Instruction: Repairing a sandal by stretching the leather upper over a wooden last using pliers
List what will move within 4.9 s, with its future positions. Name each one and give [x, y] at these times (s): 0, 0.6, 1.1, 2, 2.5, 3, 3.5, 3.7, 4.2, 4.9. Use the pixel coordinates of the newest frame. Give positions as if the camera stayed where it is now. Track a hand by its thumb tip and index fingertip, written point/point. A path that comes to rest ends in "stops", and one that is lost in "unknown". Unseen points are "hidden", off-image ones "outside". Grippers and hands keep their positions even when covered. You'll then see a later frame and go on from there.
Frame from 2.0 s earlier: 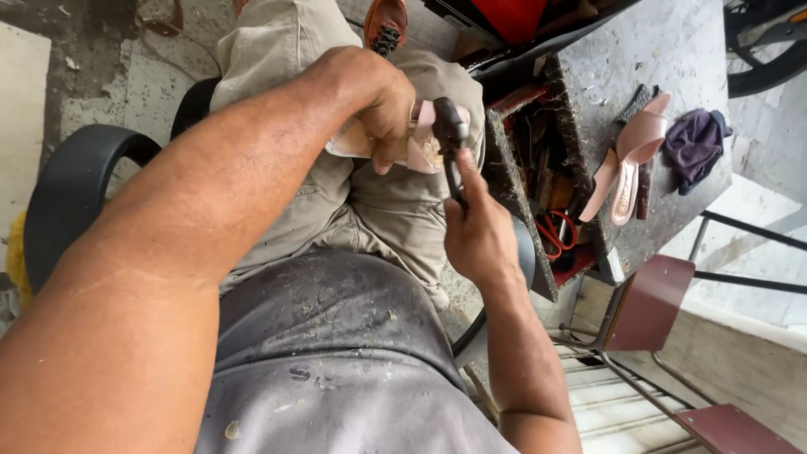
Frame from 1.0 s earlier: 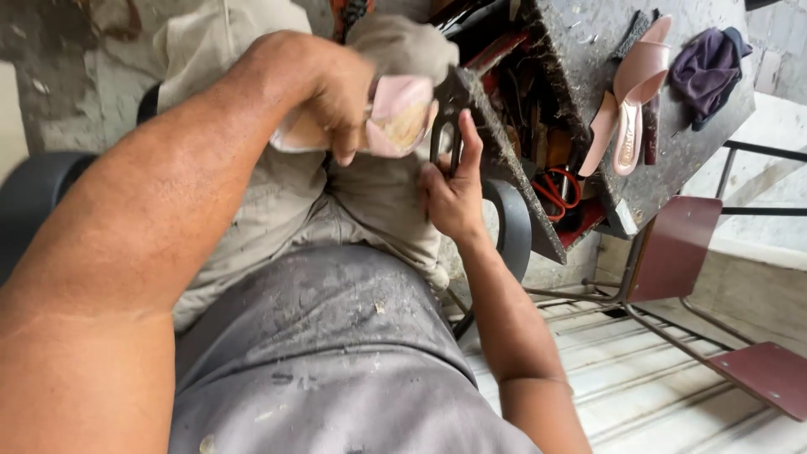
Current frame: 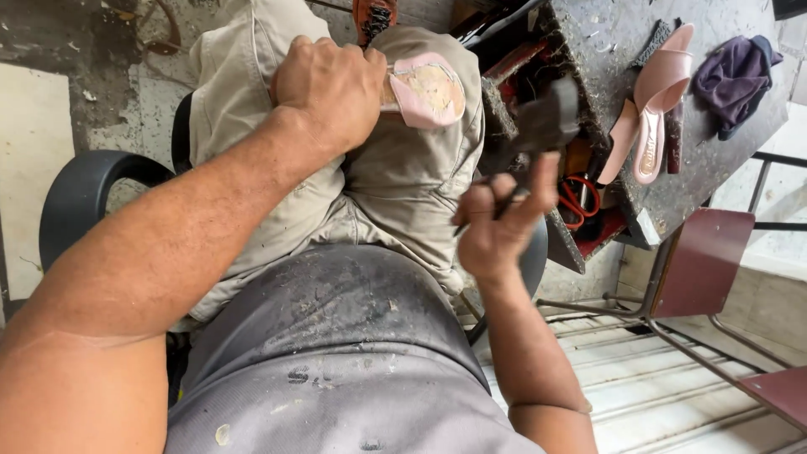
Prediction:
wooden last with pink sandal upper: [385, 91] [389, 84] [389, 89] [380, 141] [386, 233] [377, 242] [384, 258] [385, 263] [371, 140] [534, 13]
black lasting pliers: [527, 145] [480, 141] [491, 120] [620, 34] [606, 69] stops
left hand: [366, 78]/[356, 78] [359, 82]/[357, 74] [367, 80]/[356, 81] [363, 195]/[388, 159] [351, 289]/[399, 229] [375, 187]/[390, 159] [379, 230]/[378, 179] [378, 239]/[376, 186] [241, 169]/[240, 154] [369, 159]/[412, 115]
right hand: [476, 186]/[520, 147] [465, 183]/[508, 138] [469, 174]/[508, 118] [600, 74]/[630, 28] [439, 204]/[426, 142] [442, 191]/[432, 144] [451, 211]/[440, 165] [452, 213]/[440, 169] [459, 186]/[476, 111] outside

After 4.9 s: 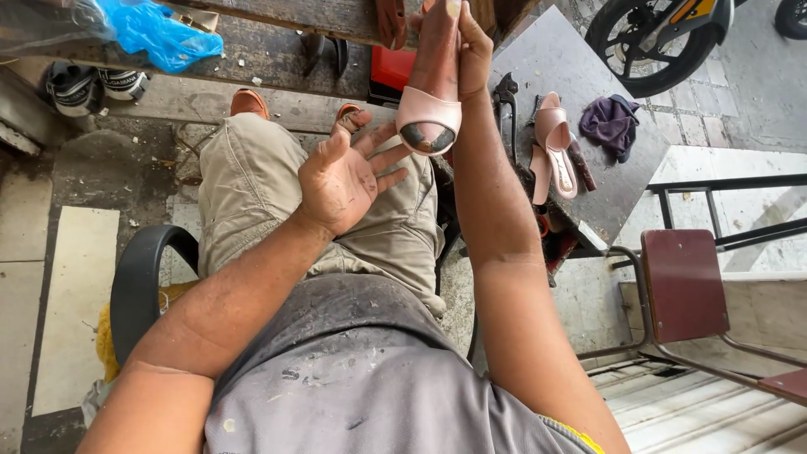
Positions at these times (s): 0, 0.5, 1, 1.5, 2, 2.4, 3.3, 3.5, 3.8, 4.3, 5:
wooden last with pink sandal upper: [435, 78] [431, 96] [383, 129] [324, 169] [342, 204] [342, 207] [335, 195] [330, 194] [324, 204] stops
left hand: [342, 137]/[366, 122] [352, 153]/[374, 135] [318, 156]/[329, 141] [297, 121]/[298, 107] [330, 165]/[344, 139] [346, 184]/[335, 158] [279, 137]/[328, 139] [307, 167]/[318, 139] [324, 202]/[294, 131] [318, 202]/[286, 148] [310, 216]/[290, 135]
right hand: [464, 5]/[433, 3] [458, 20]/[449, 28] unknown

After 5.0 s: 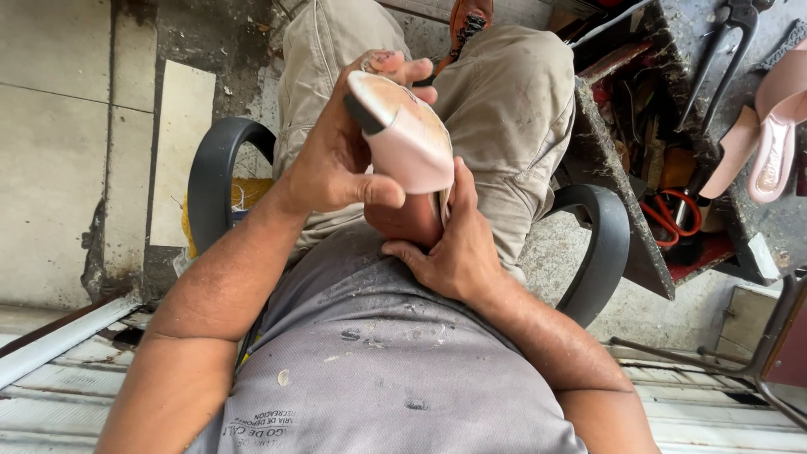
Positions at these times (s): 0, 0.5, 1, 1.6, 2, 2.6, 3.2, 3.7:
wooden last with pink sandal upper: [409, 164] [418, 154] [433, 171] [440, 173] [429, 119] [517, 91] [541, 74] [540, 59]
left hand: [393, 196]/[392, 67] [413, 170]/[414, 63] [425, 83]/[465, 70] [437, 81]/[477, 78] [359, 50]/[372, 35] [417, 153]/[414, 112] [463, 176]/[459, 123] [468, 163]/[464, 111]
right hand: [387, 251]/[461, 159] [394, 252]/[443, 150] [503, 182]/[464, 110] [487, 141]/[470, 125] [466, 189]/[494, 140] [617, 2]/outside outside outside

